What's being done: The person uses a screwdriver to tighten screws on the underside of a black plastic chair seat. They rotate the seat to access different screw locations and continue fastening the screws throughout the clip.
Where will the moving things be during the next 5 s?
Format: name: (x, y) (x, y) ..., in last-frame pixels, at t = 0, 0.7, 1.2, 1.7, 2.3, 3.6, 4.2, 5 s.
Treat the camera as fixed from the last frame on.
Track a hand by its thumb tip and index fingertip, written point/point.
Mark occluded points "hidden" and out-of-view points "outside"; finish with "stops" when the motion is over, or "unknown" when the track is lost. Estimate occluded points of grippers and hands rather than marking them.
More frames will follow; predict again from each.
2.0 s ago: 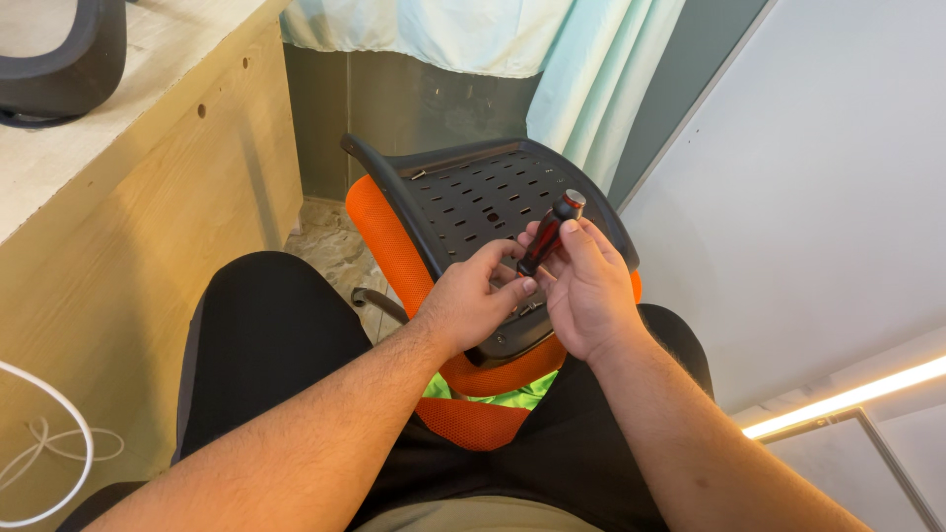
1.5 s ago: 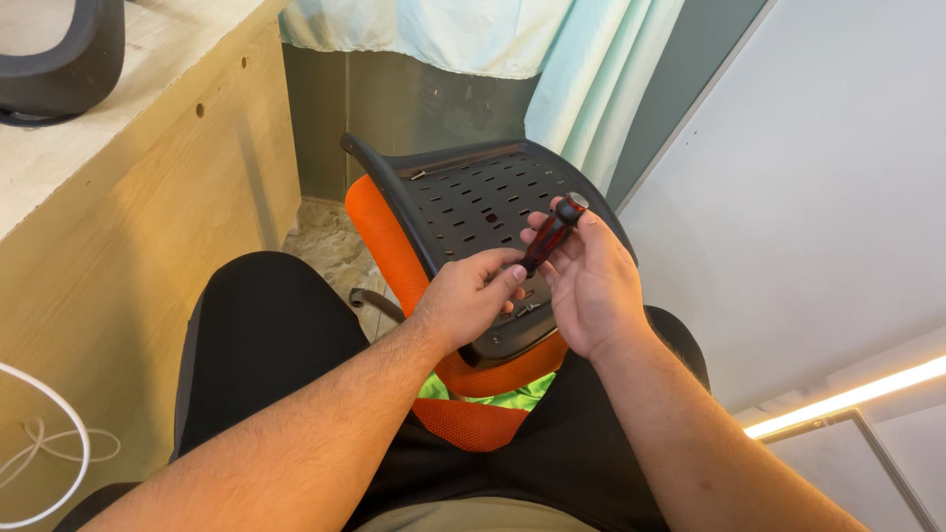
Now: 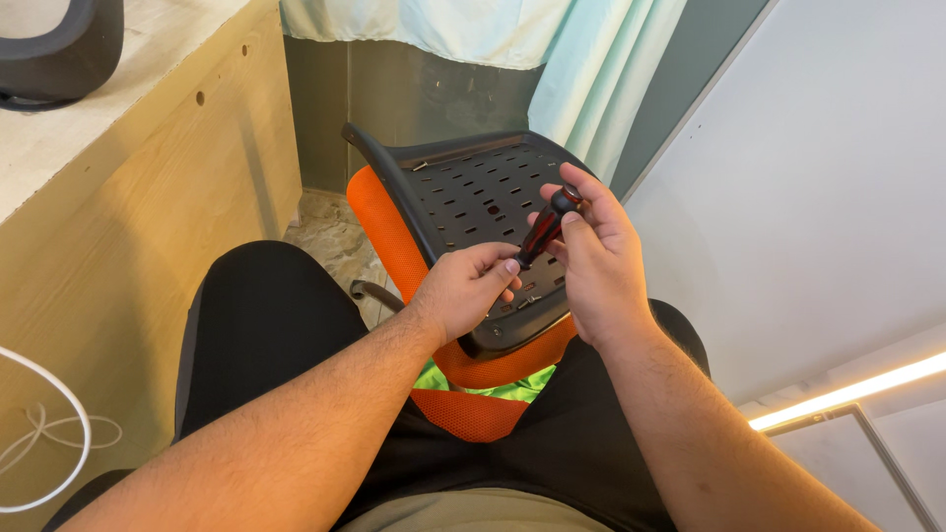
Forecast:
left hand: (520, 262)/(527, 253) (485, 321)/(482, 314) (486, 322)/(481, 318) (492, 315)/(492, 314) (490, 321)/(486, 318) (526, 283)/(526, 258) (521, 271)/(530, 257) (517, 262)/(529, 257)
right hand: (567, 215)/(565, 171) (547, 232)/(566, 174) (549, 220)/(552, 166) (547, 226)/(561, 174) (556, 225)/(559, 169) (558, 213)/(552, 168) (589, 206)/(554, 203) (588, 203)/(551, 201)

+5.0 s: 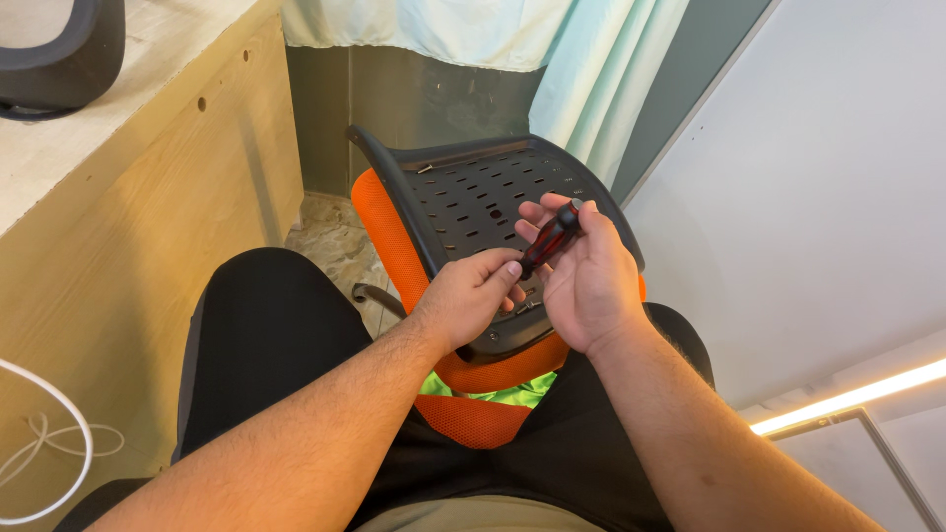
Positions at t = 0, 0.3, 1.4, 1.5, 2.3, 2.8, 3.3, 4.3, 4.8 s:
left hand: (519, 266)/(531, 260) (520, 271)/(525, 254) (509, 253)/(522, 256) (493, 259)/(499, 245) (469, 289)/(472, 281) (484, 322)/(485, 324) (494, 324)/(482, 323) (532, 277)/(540, 263) (525, 267)/(537, 256)
right hand: (590, 206)/(553, 204) (584, 206)/(551, 207) (556, 214)/(537, 181) (546, 214)/(538, 180) (548, 219)/(545, 168) (537, 225)/(542, 175) (541, 222)/(536, 168) (583, 202)/(553, 199) (585, 205)/(550, 203)

